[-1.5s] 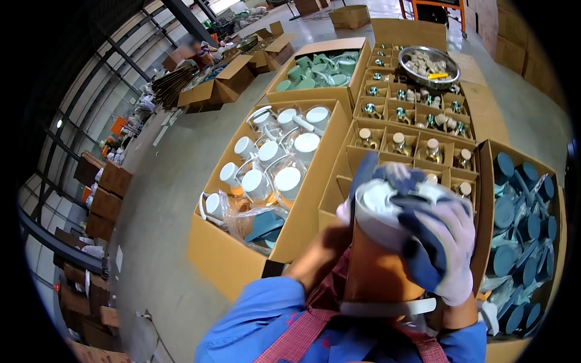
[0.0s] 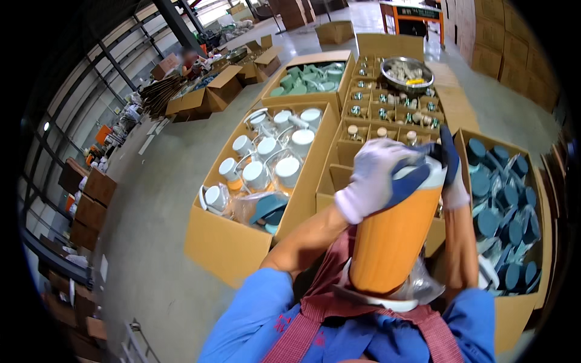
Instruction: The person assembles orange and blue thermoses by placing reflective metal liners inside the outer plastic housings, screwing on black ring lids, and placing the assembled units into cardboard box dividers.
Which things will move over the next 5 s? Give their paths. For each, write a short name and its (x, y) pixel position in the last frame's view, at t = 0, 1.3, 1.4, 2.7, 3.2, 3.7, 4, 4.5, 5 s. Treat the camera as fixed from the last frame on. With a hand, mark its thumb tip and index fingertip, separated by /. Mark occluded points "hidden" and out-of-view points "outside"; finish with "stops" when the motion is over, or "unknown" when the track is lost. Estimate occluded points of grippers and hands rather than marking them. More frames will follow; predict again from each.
orange thermos: (392, 231) (394, 271) (396, 271) (395, 217) (398, 218) (407, 224) (446, 234) (530, 297) hidden
clear plastic bag: (419, 283) (419, 283) (419, 283) (362, 137) (417, 175) (395, 178) (381, 149) (522, 313) hidden
blue thermos: (484, 222) (484, 222) (484, 222) (484, 222) (484, 222) (484, 222) (484, 222) (493, 226) (509, 233)
clear plastic bag: hidden hidden hidden hidden hidden (476, 241) (476, 241) (476, 241) (502, 253)
left hand: (407, 167)/(412, 162) (450, 336)/(453, 328) (452, 337)/(457, 328) (336, 43)/(355, 45) (344, 220)/(347, 215) (378, 251)/(385, 235) (356, 156)/(356, 153) (493, 224)/(510, 221) (506, 165)/(513, 157)
right hand: (444, 135)/(420, 149) (481, 280)/(475, 249) (478, 278)/(478, 246) (471, 158)/(448, 148) (435, 191)/(439, 173) (396, 290)/(398, 281) (497, 282)/(479, 300) unknown

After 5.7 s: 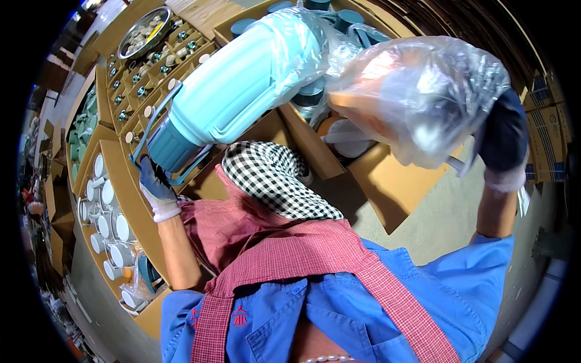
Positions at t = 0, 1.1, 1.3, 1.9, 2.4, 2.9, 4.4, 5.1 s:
orange thermos: (413, 104) (388, 100) stops
clear plastic bag: (422, 100) (370, 90) stops
blue thermos: (238, 86) (181, 142) (181, 185) (156, 188) (150, 183) (149, 187) (149, 187) (171, 203)
clear plastic bag: (304, 50) (331, 71) (336, 75) stops
dark teal thermos base cap: (313, 32) (168, 24) (130, 152) (116, 154) (108, 148) (147, 73) (192, 91) (127, 167)
left hand: (140, 158)/(154, 148) (184, 269)/(176, 262) (224, 257)/(219, 235) (109, 195)/(101, 155) (109, 186)/(90, 154) (97, 105)/(103, 98) (103, 121)/(108, 102) (119, 200)/(107, 170)
right hand: (498, 107)/(482, 78) outside/(222, 12) (163, 99)/(163, 100) (152, 83)/(149, 97) (145, 116)/(133, 99) (162, 45)/(160, 45) (197, 91)/(192, 72) (151, 80)/(133, 114)

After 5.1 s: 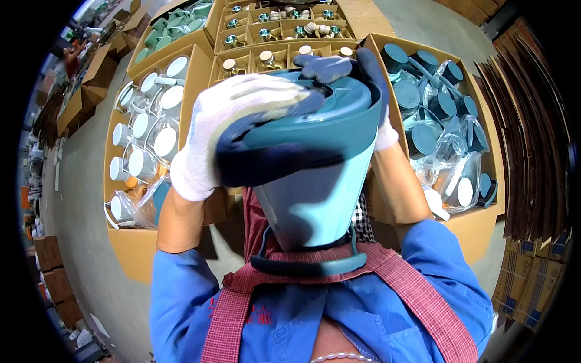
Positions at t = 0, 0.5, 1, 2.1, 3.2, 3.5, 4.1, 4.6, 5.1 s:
blue thermos: (309, 177) (312, 176) (294, 201) (292, 193) (306, 158) (306, 158) (308, 176) (264, 204) (93, 230)
clear plastic bag: (449, 150) (449, 150) (449, 150) (449, 150) (461, 124) (352, 50) (319, 110) (216, 112) (103, 203)
dark teal thermos base cap: (313, 113) (302, 112) (275, 122) (273, 128) (301, 101) (301, 101) (310, 104) (170, 164) hidden
left hand: (287, 141)/(294, 97) (288, 129)/(298, 114) (221, 93)/(231, 79) (221, 132)/(239, 125) (201, 29)/(229, 17) (229, 31)/(237, 28) (273, 212)/(278, 200) (214, 151)/(231, 144) (155, 196)/(145, 190)
right hand: (361, 52)/(324, 63) (404, 72)/(386, 114) (388, 96)/(328, 81) (349, 76)/(315, 89) (443, 97)/(446, 90) (369, 57)/(351, 51) (334, 285)/(317, 271) (405, 260)/(387, 261) (104, 177)/(91, 170)

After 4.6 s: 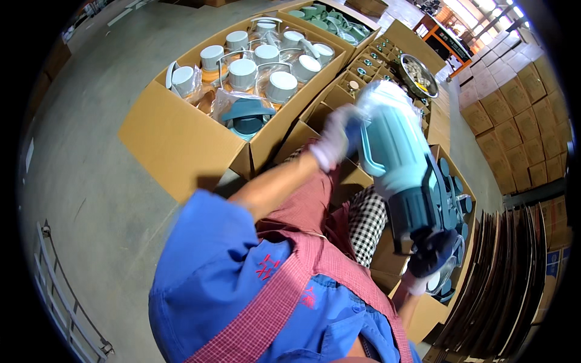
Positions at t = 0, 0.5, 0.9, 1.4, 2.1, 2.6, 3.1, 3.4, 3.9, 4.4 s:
blue thermos: (399, 163) (231, 43) (208, 77) (217, 93) stops
clear plastic bag: (389, 104) (263, 36) (213, 76) hidden hidden hidden hidden hidden hidden hidden
orange thermos: (281, 87) (281, 92) (282, 95) (282, 99) (316, 28) (397, 186) (405, 184) (364, 176) (384, 172) (387, 163)
clear plastic bag: hidden hidden hidden hidden (338, 37) (455, 176) (389, 58) (316, 186) stops
white thermos base cap: hidden hidden hidden hidden (398, 80) (464, 154) (482, 151) (422, 128) (435, 125) (435, 126)
left hand: (359, 118)/(365, 125) (256, 97)/(254, 85) (254, 95)/(252, 86) (288, 79)/(290, 70) outside (362, 214)/(362, 225) (359, 88)/(363, 77) (359, 106)/(371, 88) (426, 140)/(434, 139) (413, 93)/(417, 90)
right hand: (449, 236)/(432, 241) (306, 42)/(303, 26) (249, 78)/(239, 72) (387, 173)/(390, 160) (398, 169)/(412, 158) (456, 141)/(448, 145) (461, 148)/(462, 138) (416, 124)/(411, 126) (437, 134)/(422, 128) (438, 133)/(425, 124)

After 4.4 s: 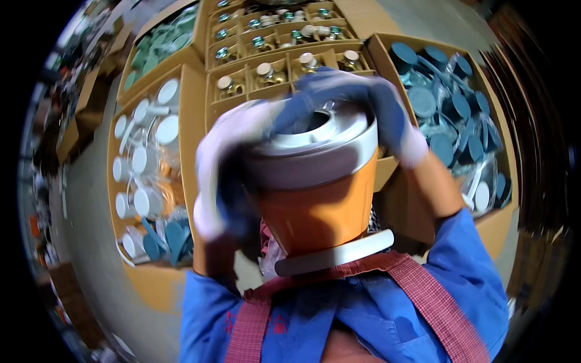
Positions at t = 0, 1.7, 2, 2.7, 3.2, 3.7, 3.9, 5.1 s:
orange thermos: (313, 195) (334, 207) (339, 203) (329, 212) (322, 210) (329, 206) (329, 206) (390, 234)
clear plastic bag: (271, 259) (271, 259) (271, 259) (271, 259) (271, 259) (271, 259) (271, 259) (288, 259)
white thermos base cap: (309, 136) (237, 215) (254, 201) (310, 154) (330, 147) (311, 143) (311, 143) (467, 176)
reflective thermos liner: hidden (326, 94) (341, 135) hidden hidden hidden hidden hidden
left hand: (225, 108)/(237, 71) (323, 173)/(344, 79) (306, 172)/(337, 119) (287, 199)/(274, 106) (207, 148)/(258, 104) (230, 134)/(243, 107) (216, 147)/(220, 126) (271, 213)/(266, 198)
right hand: (342, 90)/(311, 91) (415, 78)/(343, 79) (362, 74)/(309, 86) (402, 65)/(340, 81) (416, 86)/(387, 56) (455, 101)/(389, 82) (479, 100)/(392, 77) (483, 178)/(472, 136)

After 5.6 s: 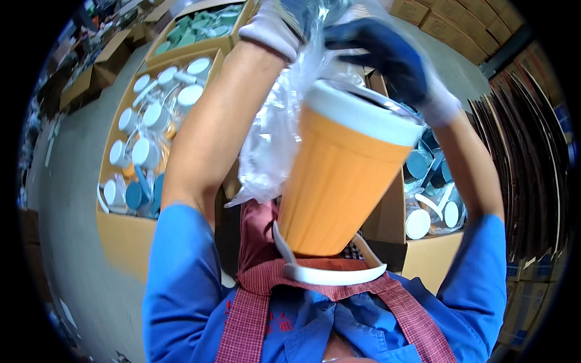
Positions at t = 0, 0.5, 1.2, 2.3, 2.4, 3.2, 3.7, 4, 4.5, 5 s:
orange thermos: (343, 177) (329, 149) (374, 185) (480, 220) (483, 222) (459, 199) (415, 164) stops
clear plastic bag: (281, 118) (326, 104) (308, 100) (477, 228) (480, 232) (466, 201) (418, 178) stops
white thermos base cap: (365, 109) (341, 96) (333, 126) (489, 170) (492, 169) hidden hidden hidden hidden hidden
blue thermos: (421, 169) (421, 169) (421, 169) (427, 167) (437, 145) (303, 95) (288, 119) (236, 131) (326, 164) (327, 173)
clear plastic bag: hidden (422, 183) hidden (428, 178) (436, 160) (303, 88) (275, 120) (401, 118) (318, 252) hidden
left hand: (290, 33)/(297, 34) (248, 181)/(247, 187) (275, 113)/(273, 105) (431, 153)/(441, 148) (437, 119)/(447, 112) (221, 104)/(214, 87) (189, 151)/(183, 134) (124, 189)/(130, 170) (253, 258)/(254, 259) (305, 105)/(317, 89)
right hand: (374, 53)/(357, 48) (336, 167)/(356, 137) (445, 227)/(431, 241) (475, 280)/(484, 280) (477, 286)/(487, 287) (505, 207)/(501, 198) (426, 160)/(428, 143) (441, 141)/(434, 130) (410, 73)/(397, 68) (376, 98)/(364, 107)

